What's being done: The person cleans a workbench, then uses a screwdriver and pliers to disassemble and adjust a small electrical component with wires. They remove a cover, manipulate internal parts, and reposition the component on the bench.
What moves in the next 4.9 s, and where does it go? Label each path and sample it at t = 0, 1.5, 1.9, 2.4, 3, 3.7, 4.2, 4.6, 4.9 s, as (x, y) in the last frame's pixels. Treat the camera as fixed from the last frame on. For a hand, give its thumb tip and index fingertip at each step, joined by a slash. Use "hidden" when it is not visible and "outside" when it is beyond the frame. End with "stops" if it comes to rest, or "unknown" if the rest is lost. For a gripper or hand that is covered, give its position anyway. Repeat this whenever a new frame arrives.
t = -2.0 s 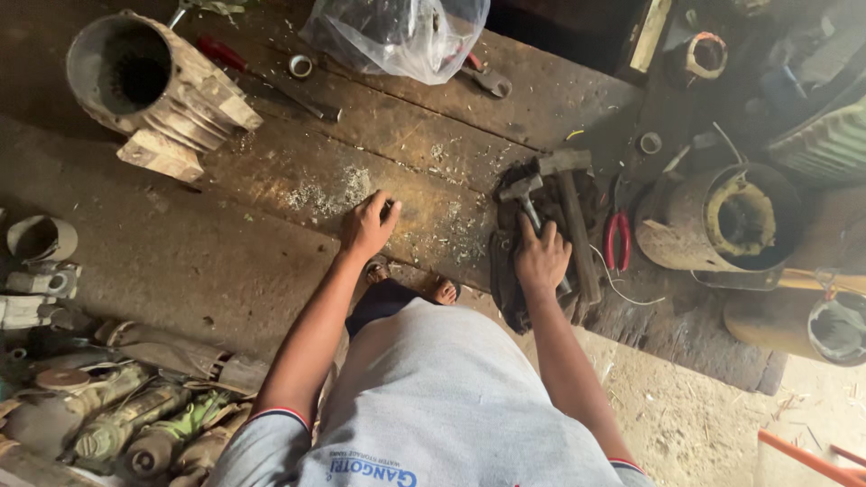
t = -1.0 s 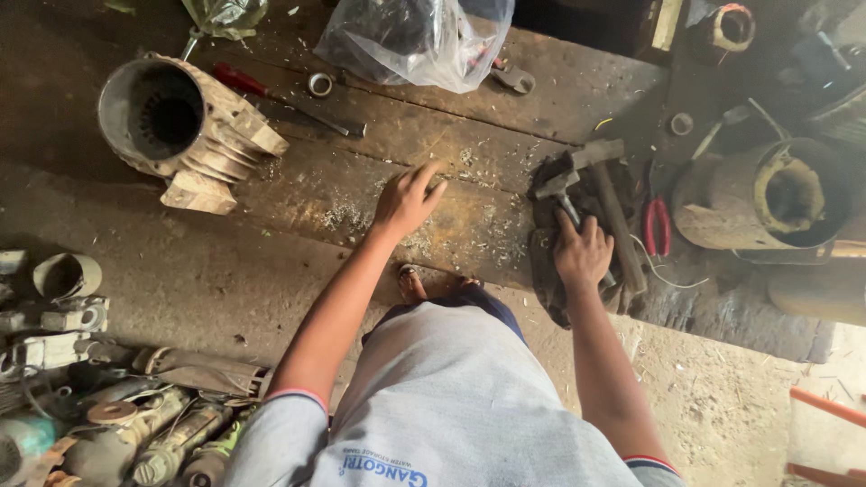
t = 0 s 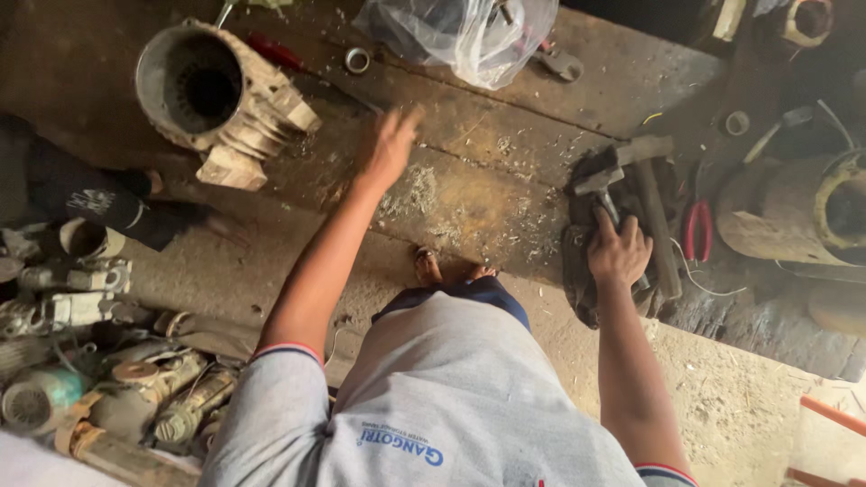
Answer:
flat metal blade: hidden (478, 276) (467, 279) (476, 282) (585, 200) (595, 210) (598, 211) (603, 213) (618, 193)
small metal-handled hammer: (608, 203) (608, 203) (608, 203) (608, 203) (608, 203) (615, 217) (619, 224) (624, 229) (626, 234)
wooden-handled hammer: (652, 207) (652, 207) (652, 207) (652, 207) (652, 207) (652, 210) (660, 233) (688, 265) (688, 265)
dirty brown rag: (595, 243) (595, 243) (595, 243) (595, 243) (595, 243) (591, 280) (586, 280) (586, 283) (594, 278)
left hand: (415, 133)/(417, 103) (434, 257)/(445, 254) (444, 265)/(451, 254) (452, 266)/(463, 255) (464, 260)/(463, 256) (576, 274)/(588, 236) (475, 227)/(481, 205) (408, 217)/(388, 186) (344, 225)/(326, 204)
right hand: (600, 229)/(599, 208) (510, 309)/(517, 279) (493, 327)/(498, 299) (498, 328)/(505, 300) (588, 227)/(604, 213) (601, 239)/(616, 219) (603, 236)/(624, 218) (607, 235)/(628, 220) (630, 225)/(641, 203)

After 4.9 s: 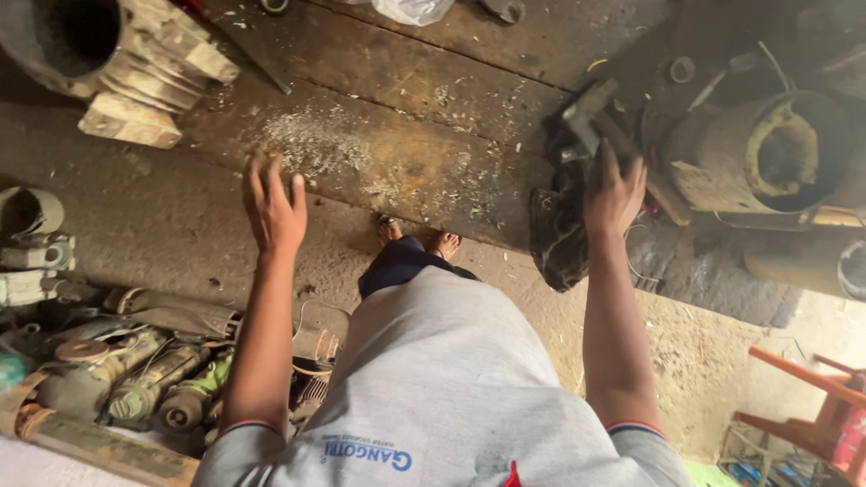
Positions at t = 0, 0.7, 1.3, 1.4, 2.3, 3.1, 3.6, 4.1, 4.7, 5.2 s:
flat metal blade: (583, 131) hidden hidden hidden hidden hidden (658, 151) stops
small metal-handled hammer: (590, 173) (593, 180) (593, 180) (593, 180) (646, 222) (630, 239) stops
dirty brown rag: (562, 223) (565, 208) (552, 165) (539, 164) (569, 154) (513, 141) (516, 138) (622, 173) (600, 165) (627, 181)
left hand: (299, 178)/(278, 157) (352, 205)/(346, 188) (406, 230)/(408, 212) (400, 234)/(401, 217) (511, 166)/(515, 163) (389, 235)/(388, 225) (383, 230)/(383, 224) (410, 215)/(408, 210) (407, 222)/(405, 216) (506, 245)/(511, 200)
right hand: (597, 166)/(607, 142) (559, 216)/(565, 201) (506, 185)/(499, 159) (499, 197)/(492, 170) (622, 256)/(650, 244) (482, 170)/(505, 142) (483, 172)/(500, 148) (638, 173)/(683, 166) (554, 187)/(558, 158) (557, 187)/(562, 163)

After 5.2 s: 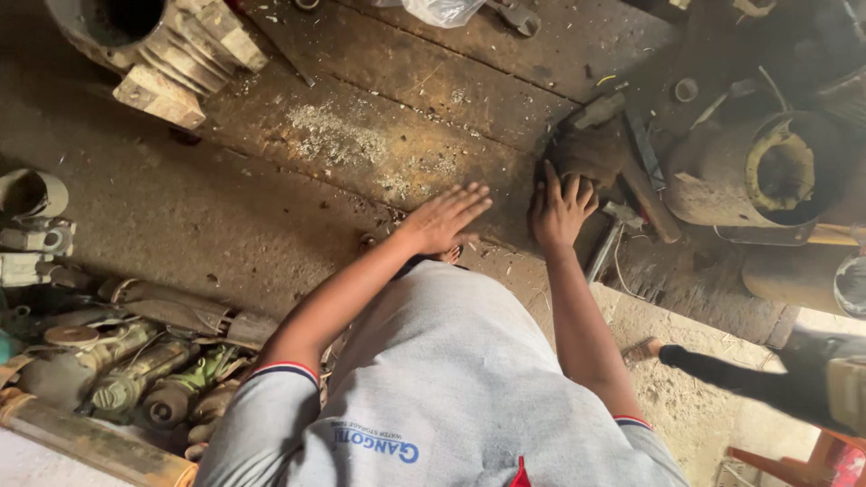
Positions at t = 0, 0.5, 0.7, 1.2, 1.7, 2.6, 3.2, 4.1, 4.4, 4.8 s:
dirty brown rag: (585, 157) (528, 116) stops
small finned motor with wires: hidden (755, 428) (755, 428) (755, 428) (755, 428) (499, 199) (483, 193) (442, 147) stops
left hand: (483, 238)/(493, 193) (391, 202)/(384, 174) (390, 207)/(385, 181) (378, 188)/(377, 165) (379, 177)/(382, 152) (470, 112)/(516, 121) (522, 128)/(508, 132) (375, 141)/(387, 138) (375, 137)/(366, 116) (420, 142)/(427, 119)
right hand: (542, 186)/(549, 163) (551, 189)/(551, 162) (542, 185)/(547, 159) (470, 258)/(482, 232) (628, 345)/(630, 304) (495, 245)/(529, 242) (503, 242)/(521, 224) (489, 115)/(470, 108) (515, 138)/(517, 116) (433, 232)/(440, 189)

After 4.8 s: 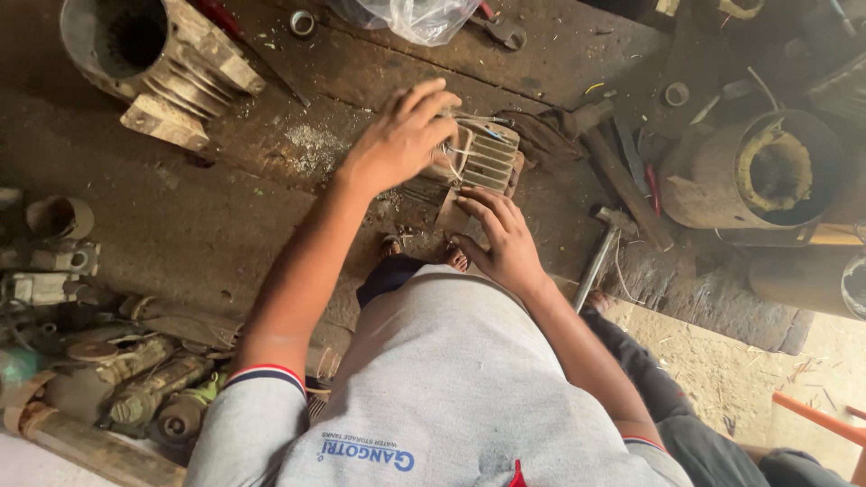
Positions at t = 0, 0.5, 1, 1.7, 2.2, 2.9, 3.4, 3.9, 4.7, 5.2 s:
small finned motor with wires: (470, 160) (458, 151) (444, 138) (435, 130) (426, 122) (435, 123) (435, 123) (435, 123) (451, 139) (444, 138)
red-handled screwdriver: (241, 37) (241, 37) (241, 37) (241, 37) (241, 37) (241, 37) (229, 25) (254, 38) (496, 111) (500, 113)
left hand: (439, 153)/(445, 131) (443, 42)/(442, 48) (472, 111)/(475, 83) (443, 73)/(461, 92) (397, 107)/(420, 108) (304, 76)/(274, 54) (291, 69)/(263, 65) (294, 56)/(298, 71) (490, 168)/(484, 152) (487, 155)/(485, 145)
right hand: (455, 240)/(462, 198) (452, 230)/(463, 196) (491, 198)/(488, 159) (480, 182)/(491, 160) (513, 194)/(515, 147) (523, 224)/(537, 174) (534, 203)/(545, 160) (543, 179)/(552, 148) (573, 82)/(562, 37) (584, 106)/(554, 65)

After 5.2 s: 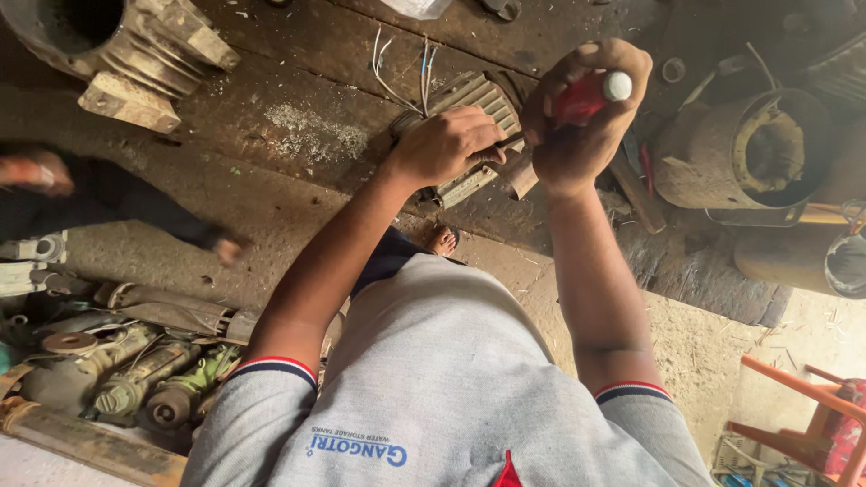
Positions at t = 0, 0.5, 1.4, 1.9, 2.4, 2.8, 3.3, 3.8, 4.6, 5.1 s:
red-handled screwdriver: (552, 118) (559, 116) (551, 86) (513, 111) (525, 112) (532, 134) (520, 138) (530, 118) (558, 112) (565, 140)
left hand: (502, 151)/(499, 140) (504, 157)/(501, 138) (502, 159)/(490, 137) (495, 149)/(483, 141) (496, 152)/(490, 134) (496, 159)/(493, 137) (497, 161)/(489, 138) (470, 158)/(480, 124) (478, 166)/(487, 125) (473, 162)/(486, 118)
right hand: (630, 109)/(592, 62) (607, 128)/(607, 69) (603, 46)/(565, 52) (601, 67)/(551, 69) (599, 35)/(551, 48) (601, 70)/(550, 67) (586, 85)/(559, 71) (613, 56)/(563, 48) (623, 30)/(563, 31) (615, 93)/(564, 68)

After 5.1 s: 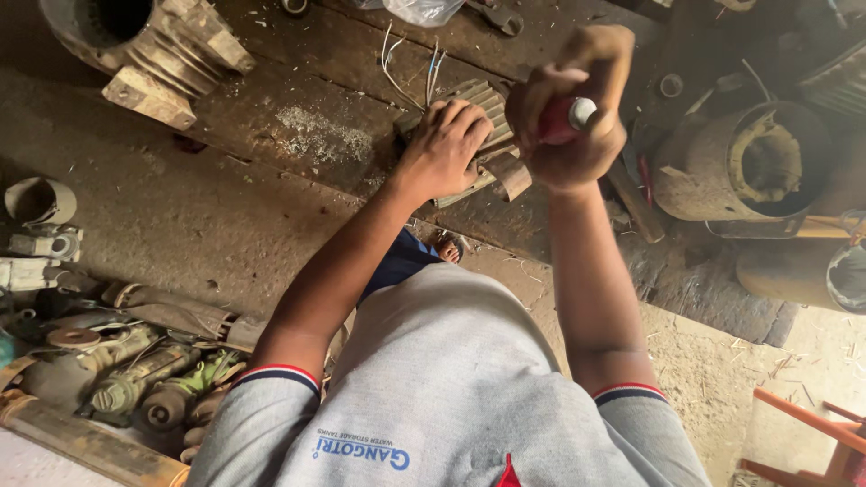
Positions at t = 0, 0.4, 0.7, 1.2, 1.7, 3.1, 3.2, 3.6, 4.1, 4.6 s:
small finned motor with wires: (463, 139) (462, 138) (460, 137) (459, 135) (459, 140) (460, 142) (460, 142) (460, 142) (443, 149) (443, 138)
red-handled screwdriver: (541, 126) (523, 118) (536, 118) (520, 120) (513, 114) (600, 170) (591, 170) (486, 135) (436, 112) (428, 89)
left hand: (474, 168)/(487, 125) (474, 167)/(488, 116) (472, 166)/(487, 119) (474, 167)/(487, 123) (472, 168)/(486, 126) (357, 139)/(348, 135) (357, 148)/(352, 143) (364, 148)/(351, 134) (416, 158)/(418, 143) (414, 154)/(416, 140)
right hand: (608, 98)/(559, 73) (588, 88)/(548, 53) (607, 66)/(554, 53) (595, 93)/(582, 62) (607, 74)/(557, 53) (774, 222)/(677, 156) (760, 217)/(661, 158) (613, 132)/(529, 112) (537, 70)/(459, 91) (501, 92)/(456, 60)

